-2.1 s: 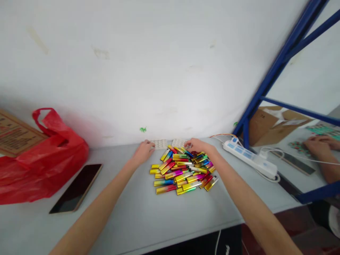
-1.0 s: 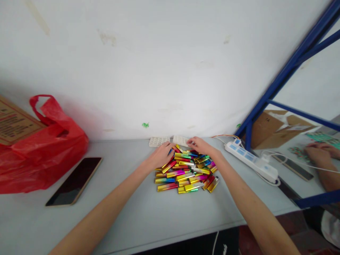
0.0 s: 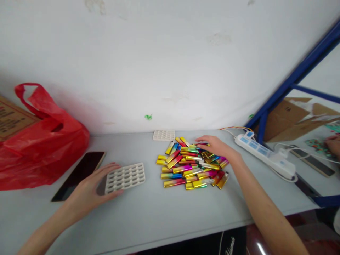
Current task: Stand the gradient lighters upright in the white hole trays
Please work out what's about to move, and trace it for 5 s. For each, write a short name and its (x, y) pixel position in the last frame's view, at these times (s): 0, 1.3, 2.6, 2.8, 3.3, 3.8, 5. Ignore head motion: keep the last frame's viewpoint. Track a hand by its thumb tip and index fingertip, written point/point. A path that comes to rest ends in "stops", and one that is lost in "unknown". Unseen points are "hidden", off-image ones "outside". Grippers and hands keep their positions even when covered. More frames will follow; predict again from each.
white hole tray: (125, 178) (155, 163) (152, 164) (152, 164) (152, 165) (151, 167) (156, 163)
blue-gold gradient lighter: hidden (202, 138) (161, 157) (162, 158) (153, 155) (147, 155) (142, 154)
left hand: (121, 191)/(120, 169) (150, 178)/(150, 155) (148, 180)/(146, 159) (146, 180)/(145, 159) (146, 179)/(145, 160) (146, 179)/(146, 160) (148, 177)/(146, 156)
right hand: (198, 145)/(194, 142) (198, 135)/(199, 134) (152, 153)/(160, 164) (153, 155)/(161, 165) (150, 156)/(152, 161) (147, 155)/(149, 158) (171, 153)/(176, 143)

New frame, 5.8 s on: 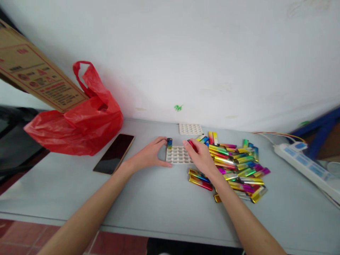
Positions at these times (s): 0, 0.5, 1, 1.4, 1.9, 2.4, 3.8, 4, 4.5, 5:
red-gold gradient lighter: (192, 145) (193, 151) (192, 151) (189, 148) (175, 148) (170, 146) stops
red-gold gradient lighter: (211, 138) (211, 138) (211, 138) (211, 138) (211, 138) (211, 138) (217, 130) (211, 127) (186, 150) (185, 153)
right hand: (182, 141)/(190, 153) (184, 148)/(189, 157) (184, 147)/(188, 156) (181, 146)/(184, 154) (176, 145)/(177, 152) (170, 149)/(174, 148) (215, 126)/(216, 121) (214, 125)/(214, 125) (186, 151)/(183, 145) (183, 153)/(176, 149)

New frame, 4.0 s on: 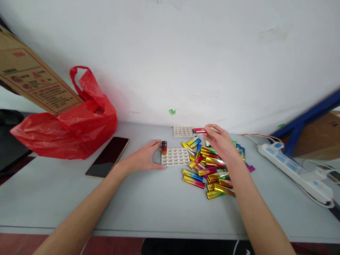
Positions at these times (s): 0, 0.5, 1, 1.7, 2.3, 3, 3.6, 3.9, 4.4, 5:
white hole tray: (175, 157) (171, 157) (169, 158) (173, 157) (173, 158) (170, 159) (167, 161) (168, 159) (175, 156) (175, 152)
red-gold gradient lighter: (202, 130) (184, 150) (183, 151) (189, 155) (190, 156) (176, 153) (170, 151) (173, 149) (187, 147) (187, 147)
silver-gold gradient lighter: (207, 140) (207, 140) (207, 140) (207, 140) (207, 140) (207, 140) (207, 140) (207, 140) (210, 136) (213, 129)
left hand: (165, 169)/(166, 148) (165, 169)/(165, 147) (166, 168)/(166, 147) (165, 169)/(165, 146) (165, 169)/(165, 146) (166, 170)/(166, 148) (166, 169)/(165, 148) (164, 168)/(163, 148) (164, 167)/(164, 147) (166, 161)/(164, 145)
right hand: (205, 128)/(206, 128) (180, 152)/(177, 147) (177, 153)/(171, 150) (176, 153)/(185, 166) (178, 153)/(184, 164) (169, 153)/(174, 162) (162, 157)/(164, 155) (162, 156)/(166, 153) (194, 134)/(195, 136) (210, 131)/(210, 127)

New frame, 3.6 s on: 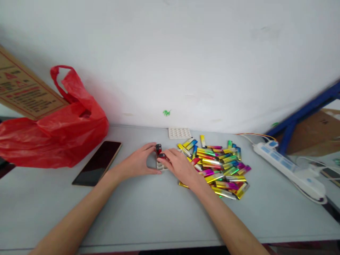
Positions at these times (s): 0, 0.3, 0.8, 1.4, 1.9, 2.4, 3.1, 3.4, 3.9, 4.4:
white hole tray: (163, 164) (164, 162) (170, 159) (171, 154) (177, 154) (179, 155) (178, 156) (178, 156) (176, 156) (175, 157)
red-gold gradient lighter: (163, 157) (162, 154) (170, 149) stops
silver-gold gradient lighter: (203, 141) (203, 141) (205, 136) (208, 130) (209, 135) (203, 142) (196, 151) (197, 151) (186, 154) (174, 155)
left hand: (161, 173)/(160, 151) (159, 171)/(158, 151) (159, 170)/(159, 149) (161, 165)/(159, 148) (167, 164)/(167, 146) (171, 165)/(168, 149) stops
right hand: (157, 160)/(159, 158) (157, 160)/(161, 156) (189, 136)/(191, 137) (206, 132)/(206, 128) (215, 129)/(207, 132) unknown

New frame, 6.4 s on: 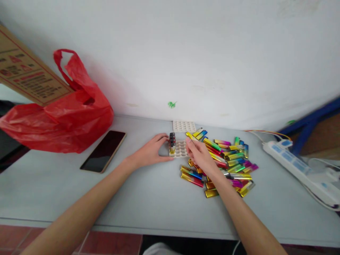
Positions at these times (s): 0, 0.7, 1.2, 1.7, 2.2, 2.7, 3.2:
silver-gold gradient lighter: hidden (198, 147) (194, 146) (180, 150) (175, 149) (171, 150) (171, 150)

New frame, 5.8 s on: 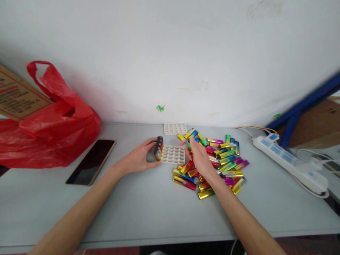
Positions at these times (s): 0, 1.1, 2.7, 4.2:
green-gold gradient lighter: (189, 146) (166, 144) stops
blue-gold gradient lighter: (193, 135) (193, 135) hidden (180, 146)
right hand: (190, 137)/(181, 148) (170, 145)/(168, 140) unknown

